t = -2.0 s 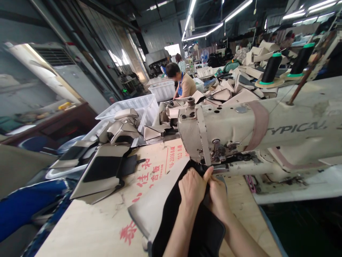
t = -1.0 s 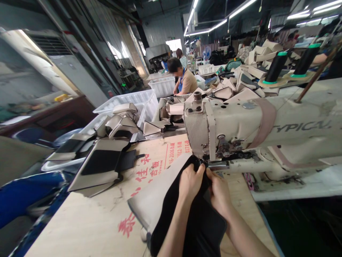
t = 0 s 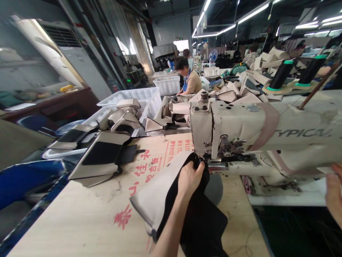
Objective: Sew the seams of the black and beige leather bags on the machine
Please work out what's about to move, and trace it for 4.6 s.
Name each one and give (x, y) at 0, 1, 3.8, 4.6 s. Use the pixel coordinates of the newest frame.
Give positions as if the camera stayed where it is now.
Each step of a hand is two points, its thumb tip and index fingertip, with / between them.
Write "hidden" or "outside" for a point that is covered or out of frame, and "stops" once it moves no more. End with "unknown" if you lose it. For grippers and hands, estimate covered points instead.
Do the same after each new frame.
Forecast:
black and beige leather bag: (176, 207) (180, 208) (159, 232) (155, 252)
left hand: (202, 163)/(197, 173) (201, 162)/(198, 172) (162, 233)/(157, 230) (156, 243)/(158, 235)
right hand: (331, 182)/(336, 166) (207, 173)/(209, 184) (215, 208)/(211, 189) (189, 214)/(185, 212)

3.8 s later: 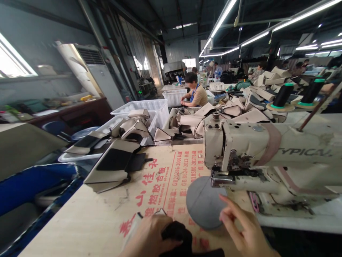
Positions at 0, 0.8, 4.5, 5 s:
black and beige leather bag: (171, 239) (171, 255) hidden hidden
black and beige leather bag: hidden hidden (183, 249) (180, 256)
left hand: (175, 240)/(169, 238) (172, 247)/(174, 239) outside (147, 223)/(150, 211)
right hand: (226, 217)/(223, 198) (202, 222)/(198, 220) outside/(190, 252) outside

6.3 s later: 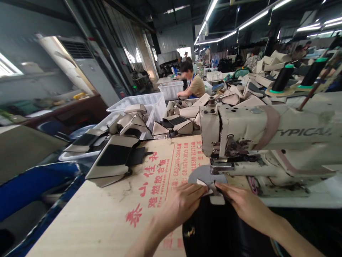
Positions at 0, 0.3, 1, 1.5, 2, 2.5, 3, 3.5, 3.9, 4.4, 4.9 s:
black and beige leather bag: (214, 227) (212, 221) (214, 219) (215, 227) (218, 235) (221, 227) (215, 222) (221, 226) (221, 225) (220, 222) (217, 223)
left hand: (199, 198)/(210, 189) (202, 203)/(210, 190) (207, 185)/(202, 199) (212, 186)/(202, 193) (205, 192)/(209, 188) (201, 194)/(213, 183) (199, 188)/(202, 182) (204, 195)/(206, 186) (202, 197)/(214, 187) (205, 191)/(214, 193) (206, 188)/(208, 190)
right hand: (231, 197)/(214, 186) (224, 195)/(213, 186) (217, 199)/(221, 205) (218, 196)/(211, 190) (218, 194)/(212, 192) (217, 188)/(209, 181) (215, 186)/(211, 177) (219, 195)/(218, 200) (217, 195)/(223, 201) (216, 193)/(212, 187) (214, 188)/(211, 189)

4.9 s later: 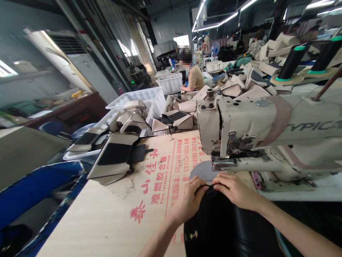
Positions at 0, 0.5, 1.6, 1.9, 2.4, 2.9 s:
black and beige leather bag: (219, 225) (221, 233) (193, 200) (184, 196) (185, 200) (183, 195)
left hand: (207, 187)/(210, 190) (197, 195)/(203, 191) unknown
right hand: (216, 188)/(212, 189) (216, 185)/(214, 190) (218, 165)/(210, 166) (218, 166)/(213, 169) stops

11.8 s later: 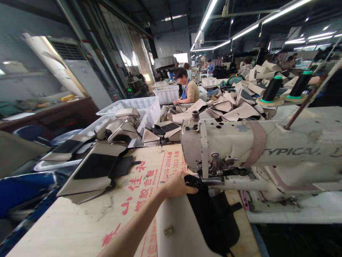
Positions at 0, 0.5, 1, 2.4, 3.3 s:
black and beige leather bag: (195, 221) (176, 240) (176, 248) (167, 245) (169, 252)
pink thread snips: (245, 200) (245, 200) (245, 200) (245, 200) (263, 235)
left hand: (196, 191)/(195, 187) (176, 230)/(173, 233) (177, 234)/(189, 221) (171, 229)/(184, 214) (171, 232)/(183, 219)

